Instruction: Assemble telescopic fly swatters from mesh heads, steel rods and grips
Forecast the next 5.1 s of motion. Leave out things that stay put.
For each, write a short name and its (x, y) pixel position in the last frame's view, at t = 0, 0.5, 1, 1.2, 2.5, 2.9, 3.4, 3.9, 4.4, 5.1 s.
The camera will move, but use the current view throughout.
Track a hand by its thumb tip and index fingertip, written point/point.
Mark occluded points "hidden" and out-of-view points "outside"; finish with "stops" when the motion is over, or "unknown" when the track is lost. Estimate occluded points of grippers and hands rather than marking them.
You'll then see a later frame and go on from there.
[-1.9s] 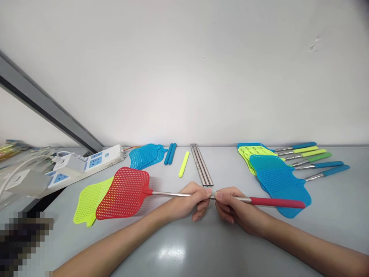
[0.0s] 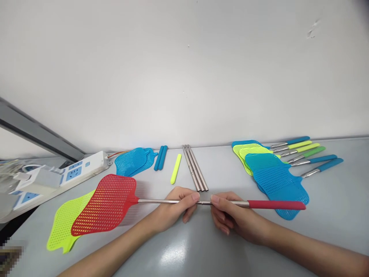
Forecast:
red telescopic fly swatter: (187, 202) (187, 204) (187, 204) (187, 204) (195, 208) (198, 204) (200, 208) (194, 200) (195, 194) (194, 191)
left hand: (200, 194)/(188, 222) (200, 195)/(190, 222) (201, 196)/(191, 222) (201, 196)/(191, 222) (201, 210)/(201, 216) (206, 207)/(201, 212) (208, 208)/(199, 212) (206, 204)/(189, 206) (193, 195)/(180, 198) (195, 193)/(184, 195)
right hand: (211, 197)/(225, 220) (210, 197)/(224, 223) (210, 198)/(223, 225) (210, 199)/(223, 225) (210, 201)/(219, 229) (211, 199)/(219, 225) (211, 204)/(228, 227) (214, 200)/(234, 219) (218, 195)/(235, 210) (221, 189)/(236, 209)

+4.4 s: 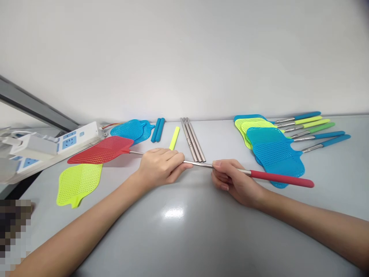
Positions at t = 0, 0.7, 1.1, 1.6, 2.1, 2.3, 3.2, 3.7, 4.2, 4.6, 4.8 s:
red telescopic fly swatter: (190, 162) (190, 160) (190, 161) (195, 166) (188, 174) (189, 177) (188, 173) stops
neon yellow handle grip: (175, 138) (175, 138) (175, 138) (175, 138) (175, 138) (175, 138) (170, 143) (169, 143) (167, 145) (161, 142) (161, 148)
left hand: (189, 164)/(175, 166) (191, 162)/(180, 164) (194, 164)/(187, 161) (198, 168)/(196, 164) (199, 175)/(195, 168) (198, 177)/(192, 170) (181, 166)/(176, 168) (180, 169)/(183, 168) (183, 168)/(184, 164) (181, 164)/(182, 162) (186, 171)/(190, 167)
right hand: (213, 164)/(229, 177) (217, 159)/(230, 176) (218, 159)/(228, 179) (223, 163)/(232, 183) (223, 168)/(233, 188) (220, 176)/(229, 195) (217, 177)/(225, 194) (219, 176)/(226, 193) (221, 174)/(227, 190) (218, 172)/(225, 189) (221, 171)/(224, 189)

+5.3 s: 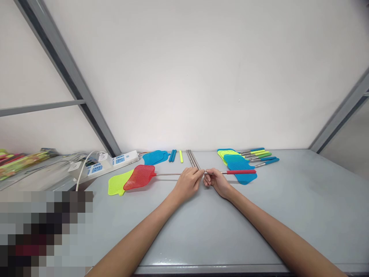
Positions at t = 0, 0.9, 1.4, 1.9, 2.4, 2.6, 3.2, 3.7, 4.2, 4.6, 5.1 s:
red telescopic fly swatter: (191, 174) (186, 171) (185, 168) (185, 167) (187, 167) (187, 168) (186, 175) (187, 176) (186, 175) (186, 174) (183, 174)
left hand: (199, 177)/(205, 175) (194, 174)/(196, 178) (192, 171)/(192, 175) (193, 169)/(191, 173) (188, 167)/(187, 170) (191, 167)/(189, 171) (200, 176)/(199, 179) (201, 176)/(199, 181) (201, 175)/(199, 178) (201, 173)/(199, 177) (198, 173)/(195, 179)
right hand: (207, 170)/(211, 181) (200, 170)/(204, 182) (196, 169)/(199, 178) (198, 171)/(204, 180) (202, 170)/(210, 180) (205, 170)/(214, 179) (212, 172)/(216, 182) (211, 173)/(214, 182) (211, 169)/(218, 178) (213, 166)/(220, 176) (215, 166)/(221, 175)

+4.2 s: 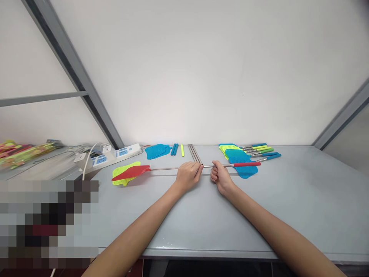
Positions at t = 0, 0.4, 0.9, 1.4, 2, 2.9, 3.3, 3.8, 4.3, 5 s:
right hand: (212, 162)/(219, 171) (214, 159)/(221, 168) (216, 159)/(223, 168) (215, 160)/(223, 169) (215, 160)/(222, 168) (215, 160)/(222, 169) (215, 160)/(221, 169) (215, 157)/(219, 169) (216, 155)/(218, 169) (213, 157)/(216, 170)

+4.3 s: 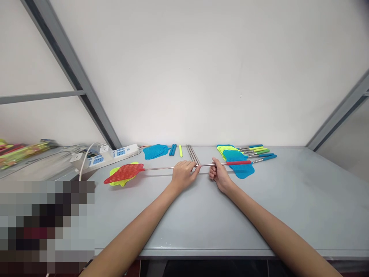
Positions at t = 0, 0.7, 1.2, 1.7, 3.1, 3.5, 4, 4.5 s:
red telescopic fly swatter: (181, 167) (181, 167) (183, 165) (182, 164) (179, 158) (170, 178) (175, 169) (178, 166)
left hand: (200, 166)/(195, 170) (201, 167)/(196, 171) (200, 166)/(198, 169) (199, 166)/(199, 168) (204, 169)/(206, 173) (203, 169)/(206, 171) (201, 169)/(204, 170) (198, 162)/(204, 175)
right hand: (214, 156)/(216, 170) (211, 157)/(214, 170) (209, 160)/(214, 170) (210, 161)/(214, 170) (209, 161)/(212, 172) (207, 162)/(211, 177) (210, 159)/(212, 175) (207, 162)/(206, 175)

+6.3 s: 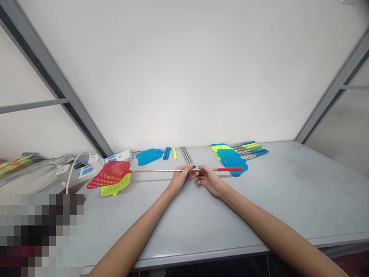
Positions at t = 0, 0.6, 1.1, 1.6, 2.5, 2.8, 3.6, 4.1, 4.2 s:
left hand: (192, 165)/(195, 174) (192, 165)/(194, 173) (192, 165)/(194, 172) (195, 167)/(193, 178) (190, 167)/(199, 177) (187, 164)/(197, 173) (186, 161)/(185, 169) (184, 160)/(182, 168) (184, 160)/(182, 169)
right hand: (199, 166)/(197, 171) (198, 166)/(196, 171) (198, 166)/(197, 174) (197, 166)/(205, 178) (195, 168)/(200, 177) (196, 166)/(205, 173) (199, 162)/(211, 167) stops

